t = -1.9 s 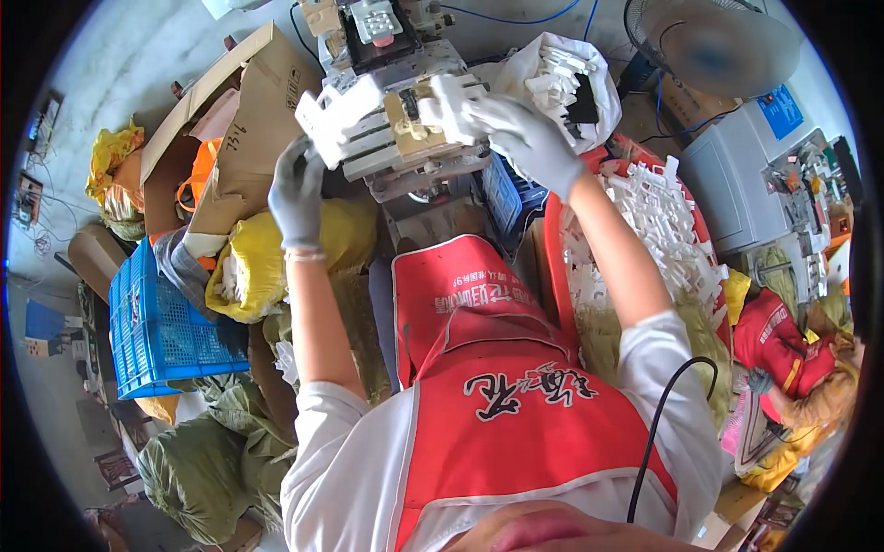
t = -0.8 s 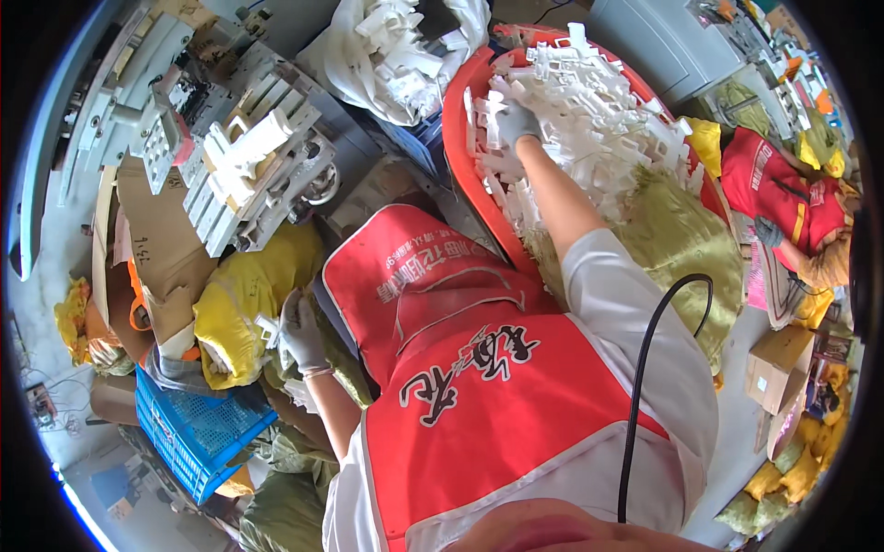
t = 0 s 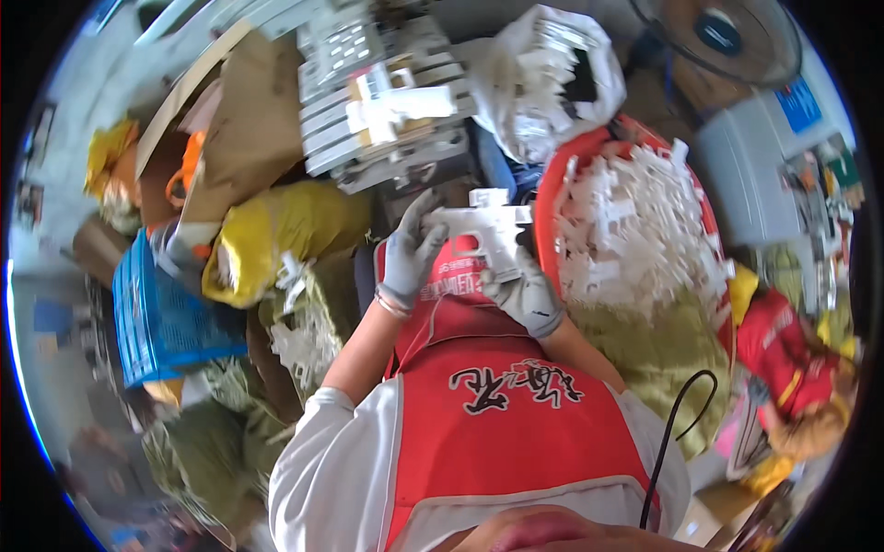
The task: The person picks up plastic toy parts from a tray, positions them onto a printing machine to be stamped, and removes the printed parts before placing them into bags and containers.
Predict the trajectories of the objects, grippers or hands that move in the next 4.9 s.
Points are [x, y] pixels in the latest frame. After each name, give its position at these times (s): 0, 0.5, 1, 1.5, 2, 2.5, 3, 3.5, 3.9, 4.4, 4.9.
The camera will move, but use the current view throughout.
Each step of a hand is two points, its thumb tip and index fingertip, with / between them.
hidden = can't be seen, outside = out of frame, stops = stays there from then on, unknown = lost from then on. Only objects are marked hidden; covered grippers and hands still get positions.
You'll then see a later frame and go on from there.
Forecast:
white plastic toy gun part: [398, 108] [384, 99] [259, 207] hidden hidden hidden hidden hidden hidden hidden hidden
white plastic toy gun part: [486, 232] [538, 131] [388, 103] [393, 103] [393, 103] [393, 103] [388, 105] [291, 120] [244, 257] hidden hidden
white plastic toy gun part: hidden hidden hidden hidden [579, 181] [586, 203] [600, 218] [438, 79] [399, 100] [380, 102] [380, 102]
left hand: [443, 229]/[432, 200] [355, 120]/[350, 92] [256, 239]/[250, 231] [261, 288]/[259, 284] [342, 261]/[341, 251] [356, 238]/[357, 229] [343, 138]/[335, 119] [273, 164]/[261, 150] [247, 292]/[242, 288] [268, 330]/[263, 325] [355, 272]/[355, 263]
right hand: [527, 243]/[496, 235] [566, 164]/[555, 138] [436, 113]/[407, 92] [574, 196]/[576, 190] [574, 201]/[581, 202] [580, 208]/[585, 192] [610, 214]/[613, 200] [487, 98]/[483, 71] [443, 94]/[429, 69] [616, 208]/[623, 199] [581, 220]/[588, 206]

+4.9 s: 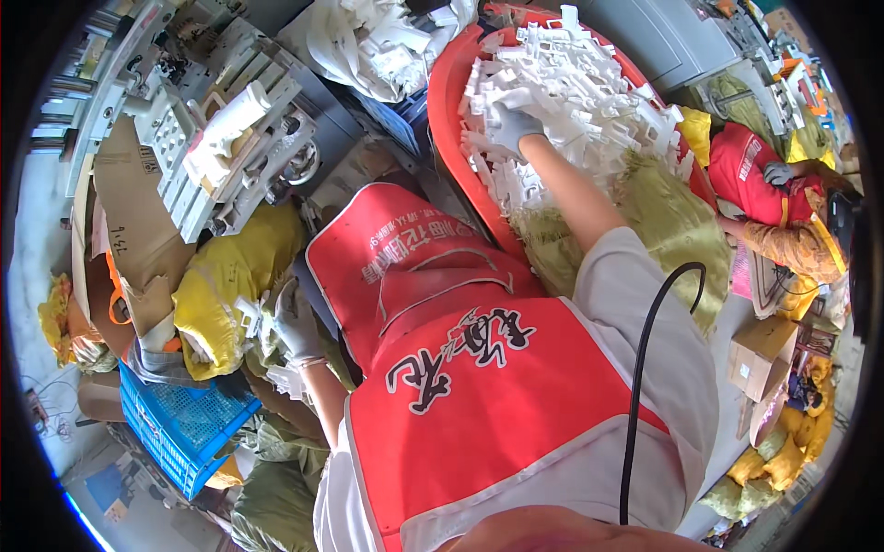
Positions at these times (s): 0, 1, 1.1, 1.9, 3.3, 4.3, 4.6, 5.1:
white plastic toy gun part: [500, 105] [497, 113] [500, 106] [262, 33] [220, 129] stops
left hand: [297, 290]/[294, 280] [201, 203]/[188, 188] [202, 189]/[190, 174] [209, 192]/[178, 188] [294, 283]/[288, 275] [342, 289]/[338, 281] [342, 279]/[338, 274] [341, 282]/[337, 276]
right hand: [497, 123]/[499, 106] [521, 119]/[513, 117] [523, 110]/[512, 109] [306, 44]/[300, 20] [537, 145]/[543, 120] [575, 84]/[562, 62] [539, 104]/[525, 84] [567, 143]/[569, 119]

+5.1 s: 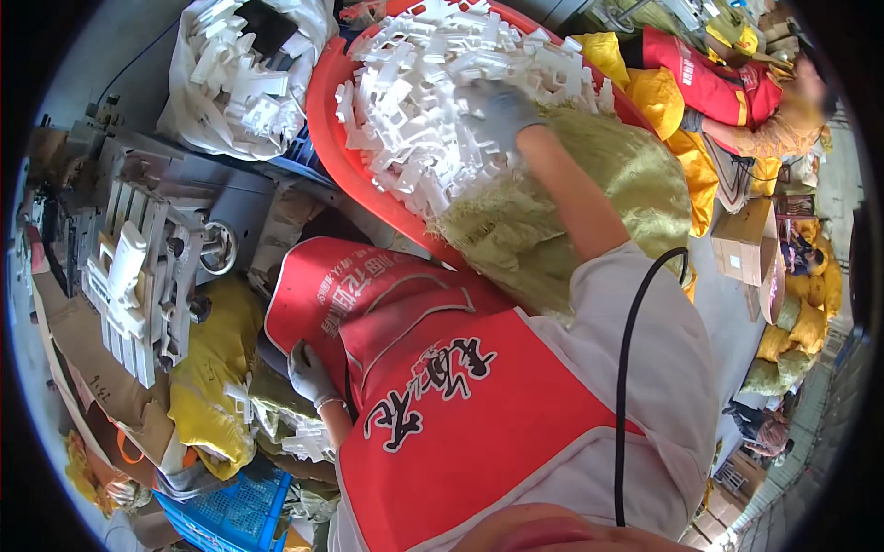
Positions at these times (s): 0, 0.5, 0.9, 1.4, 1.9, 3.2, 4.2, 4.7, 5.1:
white plastic toy gun part: [122, 276] [122, 276] [122, 276] [122, 276] [122, 276] [122, 285] [286, 479] hidden hidden
left hand: [306, 347]/[300, 343] [305, 345]/[299, 340] [305, 346]/[299, 340] [303, 344]/[298, 339] [311, 360]/[307, 354] [132, 320]/[112, 307] [294, 457]/[286, 455] [257, 510]/[252, 513] [258, 363]/[249, 353]
right hand: [468, 124]/[461, 97] [551, 189]/[538, 169] [662, 169]/[642, 153] [749, 217]/[755, 230] [477, 107]/[468, 80] [493, 77]/[489, 78] [151, 226]/[134, 216] [302, 81]/[274, 85] [432, 63]/[416, 55]

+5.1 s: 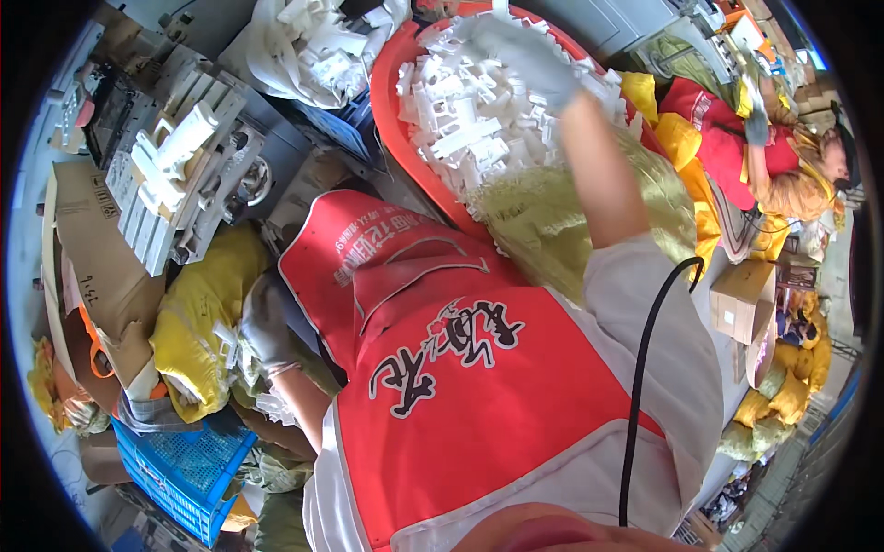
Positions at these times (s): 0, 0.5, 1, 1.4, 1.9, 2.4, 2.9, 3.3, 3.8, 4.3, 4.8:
white plastic toy gun part: [173, 155] [173, 155] [173, 155] [173, 155] [173, 155] [173, 155] [175, 141] [148, 301] [219, 364] hidden hidden
white plastic toy gun part: hidden hidden hidden [495, 157] [473, 134] [434, 128] [387, 90] [170, 149] stops
white plastic toy gun part: hidden hidden hidden hidden hidden hidden hidden hidden hidden [450, 125] [502, 137]
left hand: [266, 294]/[258, 283] [294, 317]/[288, 307] [287, 309]/[278, 300] [256, 300]/[247, 291] [199, 291]/[188, 279] [158, 248]/[139, 235] [162, 196]/[144, 182] [171, 331]/[158, 331] [233, 394]/[227, 395] [233, 351]/[226, 345] [207, 330]/[200, 321]
right hand: [505, 58]/[491, 49] [461, 116]/[469, 99] [509, 107]/[513, 99] [524, 148]/[513, 127] [490, 110]/[482, 97] [472, 133]/[460, 118] [443, 98]/[425, 84] [222, 118]/[205, 106] [391, 73]/[377, 60] [480, 126]/[471, 111] [513, 138]/[509, 119]

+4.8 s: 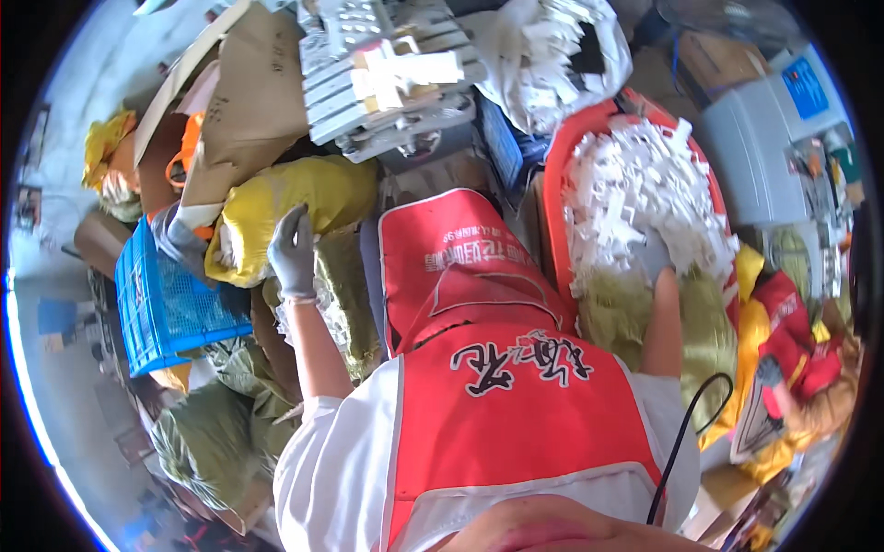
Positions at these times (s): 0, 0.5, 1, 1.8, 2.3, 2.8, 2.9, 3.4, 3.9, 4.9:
white plastic toy gun part: [405, 72] [406, 71] [332, 91] hidden hidden hidden hidden hidden hidden hidden
white plastic toy gun part: [624, 237] [623, 198] [460, 53] [395, 71] [395, 71] [395, 71] [395, 71] [403, 68] [301, 109] hidden
white plastic toy gun part: hidden hidden hidden hidden hidden [609, 202] [602, 193] [629, 165] [446, 50] [374, 67]
left hand: [304, 218]/[303, 208] [354, 103]/[344, 76] [305, 135]/[288, 123] [260, 292]/[254, 288] [299, 260]/[297, 252] [307, 250]/[307, 242] [317, 242]/[316, 234] [350, 104]/[341, 78] [288, 150]/[276, 137] [322, 239]/[318, 228]
right hand: [632, 243]/[636, 227] [632, 215]/[637, 190] [524, 90]/[513, 58] [630, 201]/[634, 184] [645, 192]/[643, 181] [621, 210]/[626, 198] [606, 210]/[619, 191] [635, 184]/[636, 170] [488, 77]/[476, 44] [580, 200]/[578, 186]

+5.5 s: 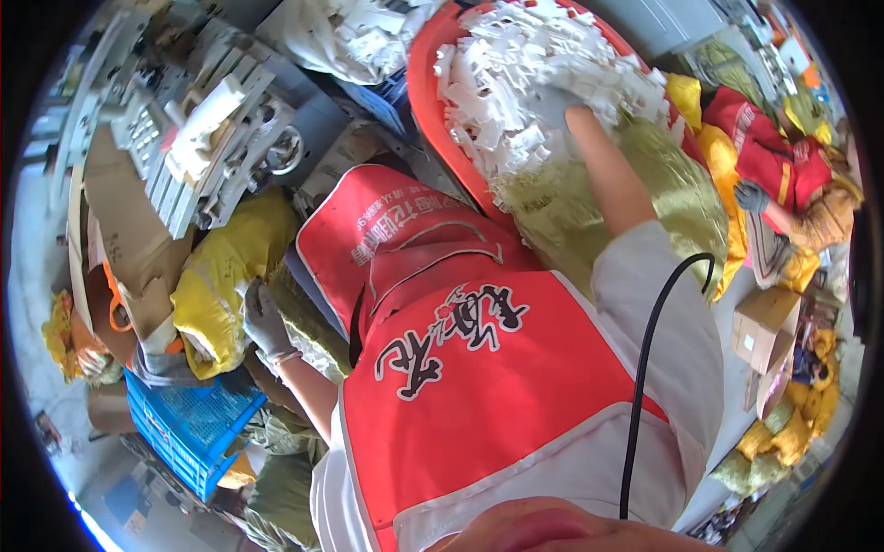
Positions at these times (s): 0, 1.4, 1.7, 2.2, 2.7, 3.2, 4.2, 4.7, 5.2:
white plastic toy gun part: [200, 127] [213, 290] hidden hidden hidden hidden hidden hidden hidden
white plastic toy gun part: hidden [201, 127] [201, 132] [201, 132] [201, 132] [199, 128] [241, 325] hidden hidden
white plastic toy gun part: hidden hidden hidden [474, 92] [527, 127] [452, 70] [202, 129] stops
left hand: [261, 290]/[258, 283] [215, 324]/[206, 321] [250, 361]/[246, 360] [261, 292]/[257, 284] [232, 282]/[227, 272] [197, 166]/[179, 150] [242, 361]/[237, 360] [263, 292]/[260, 286] [260, 293]/[258, 286]
right hand: [526, 105]/[530, 86] [234, 100]/[201, 97] [453, 71]/[440, 52] [498, 117]/[492, 103] [547, 123]/[538, 102] [500, 84]/[492, 63] [459, 52]/[453, 39] [502, 81]/[502, 57] [510, 116]/[508, 99]

